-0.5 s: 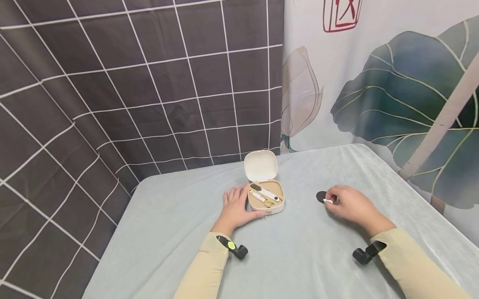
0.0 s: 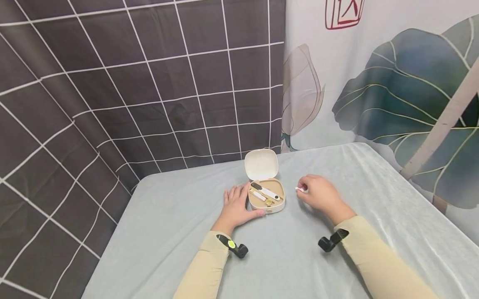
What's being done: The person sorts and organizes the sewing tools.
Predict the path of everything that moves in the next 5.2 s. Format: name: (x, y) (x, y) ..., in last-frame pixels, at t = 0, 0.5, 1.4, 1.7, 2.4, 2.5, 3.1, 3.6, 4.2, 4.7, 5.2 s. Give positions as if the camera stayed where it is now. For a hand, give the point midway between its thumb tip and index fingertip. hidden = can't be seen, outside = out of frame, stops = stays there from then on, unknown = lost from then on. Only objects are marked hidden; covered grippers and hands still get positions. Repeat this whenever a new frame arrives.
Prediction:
small white sewing tool: (299, 189) (274, 192) (258, 195) (259, 198) (261, 203) stops
black round disc: (325, 196) (325, 196) (325, 196) (325, 196) (325, 196) (325, 196) hidden hidden (297, 181) (277, 184) (272, 187)
right hand: (304, 191) (279, 194) (266, 201) (265, 201) (285, 183) (292, 179) (323, 195) (324, 198) (298, 181) (276, 185) (272, 188)

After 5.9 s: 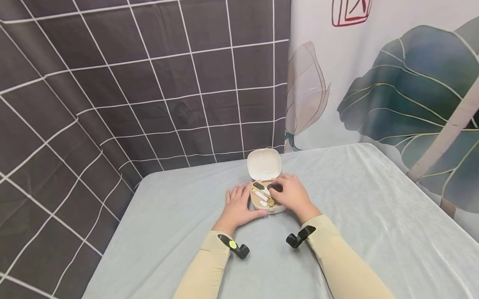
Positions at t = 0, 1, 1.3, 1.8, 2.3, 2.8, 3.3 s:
left hand: (262, 197) (262, 197) (253, 183) (249, 153) (253, 155) (253, 157) (257, 164)
right hand: (275, 187) (284, 177) (294, 166) (283, 152) (278, 152) (276, 153) (274, 160)

